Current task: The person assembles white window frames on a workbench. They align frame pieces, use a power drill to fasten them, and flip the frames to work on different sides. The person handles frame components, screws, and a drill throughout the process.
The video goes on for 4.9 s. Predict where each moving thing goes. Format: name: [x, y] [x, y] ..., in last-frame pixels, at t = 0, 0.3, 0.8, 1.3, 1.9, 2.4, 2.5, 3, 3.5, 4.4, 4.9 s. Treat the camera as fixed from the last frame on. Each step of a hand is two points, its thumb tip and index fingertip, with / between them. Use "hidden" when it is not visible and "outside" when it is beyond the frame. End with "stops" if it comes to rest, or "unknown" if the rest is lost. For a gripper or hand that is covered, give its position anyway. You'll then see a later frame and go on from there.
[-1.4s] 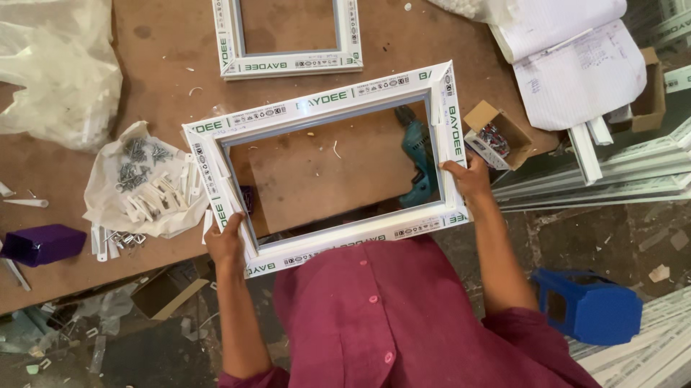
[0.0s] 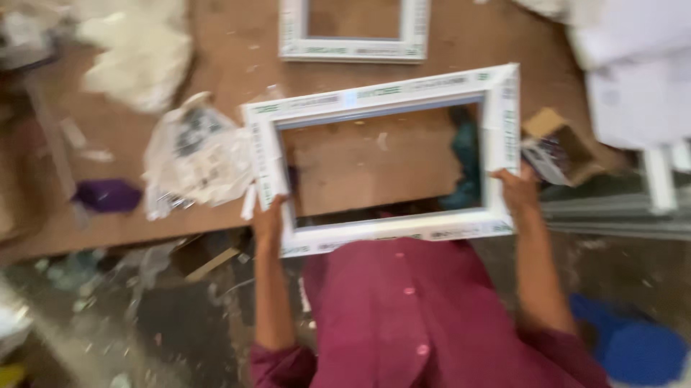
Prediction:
large white window frame with hinges: [384, 162] [371, 160] [385, 155] [402, 150] [371, 140] [377, 149] [378, 154] [416, 150] [430, 161] [415, 99] [413, 103]
left hand: [281, 197]/[264, 185] [276, 199]/[273, 187] [267, 176]/[282, 174] [246, 148]/[263, 155] [233, 144]/[252, 143] [204, 147]/[224, 145] [193, 163]/[210, 143] [216, 180]/[233, 148] [220, 180]/[243, 149] [218, 94]/[238, 74] [231, 117]/[253, 85]
right hand: [497, 173]/[499, 164] [487, 166]/[487, 153] [535, 148]/[510, 150] [547, 123]/[525, 123] [526, 115]/[494, 115] [576, 114]/[559, 90] [588, 126]/[574, 99] [596, 137]/[623, 100] [628, 141]/[630, 108] [630, 65]/[608, 56] [616, 77]/[582, 74]

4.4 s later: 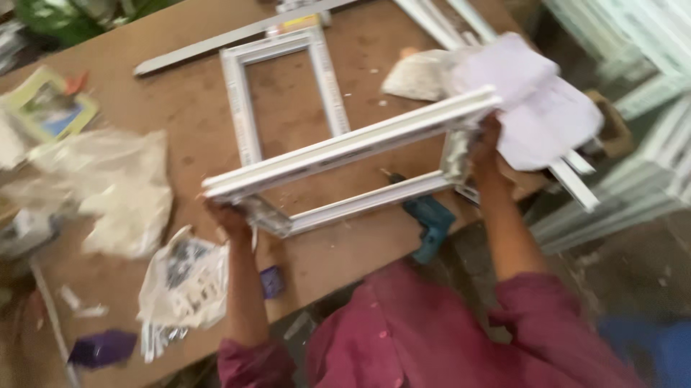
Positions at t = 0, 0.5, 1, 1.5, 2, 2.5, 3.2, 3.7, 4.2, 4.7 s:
large white window frame with hinges: [358, 172] [357, 175] [347, 177] [347, 190] [348, 186] [339, 168] [340, 179] [360, 178] [361, 182] [346, 169]
left hand: [208, 203]/[223, 186] [220, 217]/[236, 192] [217, 220]/[227, 199] [225, 219]/[231, 199] [231, 225]/[239, 202] [241, 207]/[254, 202] [246, 203]/[257, 207] [256, 197]/[269, 201] [266, 203]/[272, 213] [257, 196]/[267, 203]
right hand: [494, 117]/[481, 115] [488, 126]/[469, 130] [472, 148]/[459, 155] [469, 164]/[459, 165] [456, 164]/[450, 178] [434, 147]/[435, 152] [436, 195]/[441, 175] [448, 201]/[448, 182] [438, 188]/[442, 170] [435, 160]/[423, 169]

